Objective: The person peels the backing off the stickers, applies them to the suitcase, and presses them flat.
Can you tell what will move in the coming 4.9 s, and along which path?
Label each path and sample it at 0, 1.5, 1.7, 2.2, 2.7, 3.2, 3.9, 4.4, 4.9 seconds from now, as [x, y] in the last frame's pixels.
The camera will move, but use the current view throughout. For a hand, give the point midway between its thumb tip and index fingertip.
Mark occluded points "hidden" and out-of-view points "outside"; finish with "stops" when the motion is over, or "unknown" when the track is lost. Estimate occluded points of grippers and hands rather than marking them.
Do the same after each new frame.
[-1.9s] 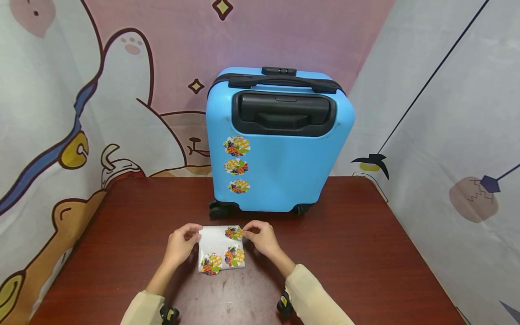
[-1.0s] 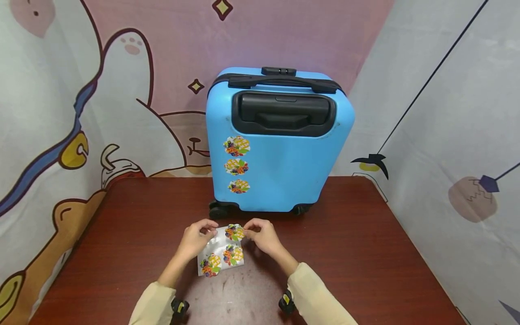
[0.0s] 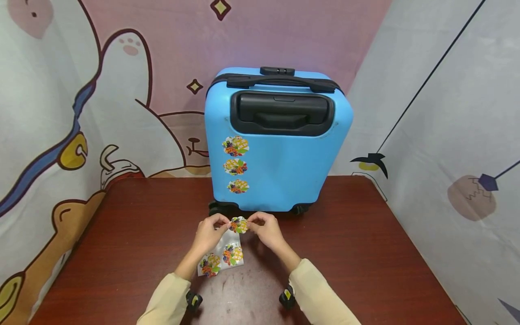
round fruit sticker: [239, 225] [262, 193] [263, 192] [264, 189] stops
left hand: [235, 225] [258, 192] [259, 191] [262, 189] stops
right hand: [253, 225] [276, 192] [276, 191] [278, 188] stops

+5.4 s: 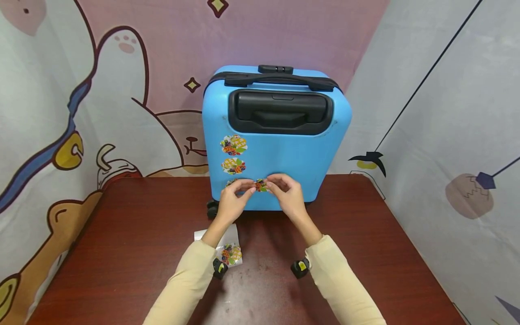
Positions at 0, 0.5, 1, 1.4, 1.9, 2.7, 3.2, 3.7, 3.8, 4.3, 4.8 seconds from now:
right hand: [273, 181] [269, 182] [268, 193] [268, 185] [267, 188] [270, 183] [274, 186] [275, 187] [275, 188] stops

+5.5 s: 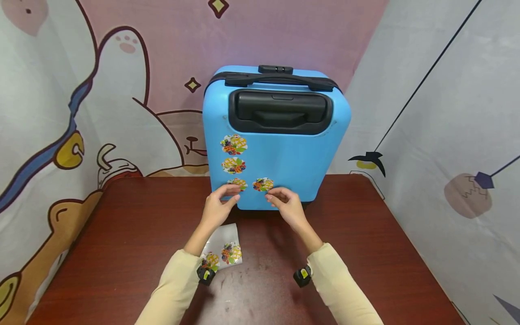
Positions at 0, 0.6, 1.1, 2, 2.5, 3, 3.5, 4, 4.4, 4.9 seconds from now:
left hand: [245, 191] [220, 207] [203, 226] [205, 255] [210, 254] [208, 248] [210, 246] [209, 246] [206, 248] [209, 241]
right hand: [272, 195] [262, 213] [254, 229] [244, 243] [243, 243] [242, 240] [242, 240] [243, 243] [245, 244] [247, 240]

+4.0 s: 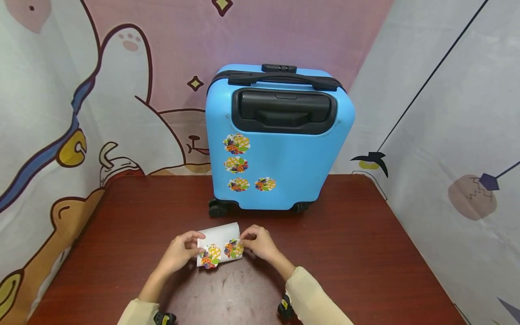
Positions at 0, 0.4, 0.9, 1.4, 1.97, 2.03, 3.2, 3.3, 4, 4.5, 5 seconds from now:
round fruit sticker: [234, 249] [235, 248] [236, 244] [234, 243] [240, 236] [241, 234] [265, 203] [266, 200] [267, 183] [269, 171] [269, 167]
left hand: [210, 245] [208, 247] [210, 241] [229, 245] [236, 237] [237, 235] [262, 202] [263, 200] [264, 182] [264, 169] [265, 166]
right hand: [245, 243] [247, 244] [249, 240] [248, 241] [253, 234] [254, 233] [277, 202] [279, 199] [281, 182] [283, 169] [283, 166]

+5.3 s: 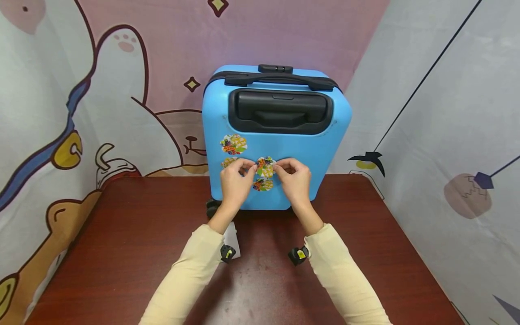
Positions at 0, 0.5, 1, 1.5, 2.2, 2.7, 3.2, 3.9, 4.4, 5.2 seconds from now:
right hand: [280, 165] [280, 163] [280, 162] [280, 164] [282, 169] [276, 161] [271, 161] [270, 172] [270, 161] [271, 171]

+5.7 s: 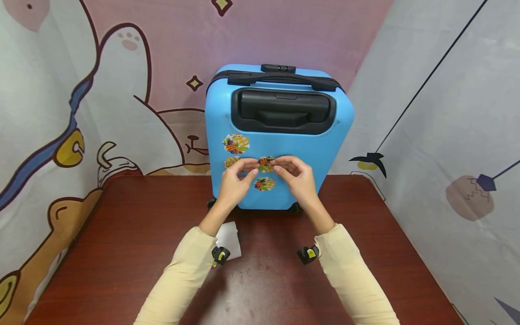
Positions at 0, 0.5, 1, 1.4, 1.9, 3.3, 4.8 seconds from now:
left hand: [264, 165] [264, 166] [264, 165] [264, 167] [265, 167] [233, 197] [204, 253]
right hand: [280, 164] [276, 169] [278, 170] [271, 173] [280, 173] [265, 203] [244, 243]

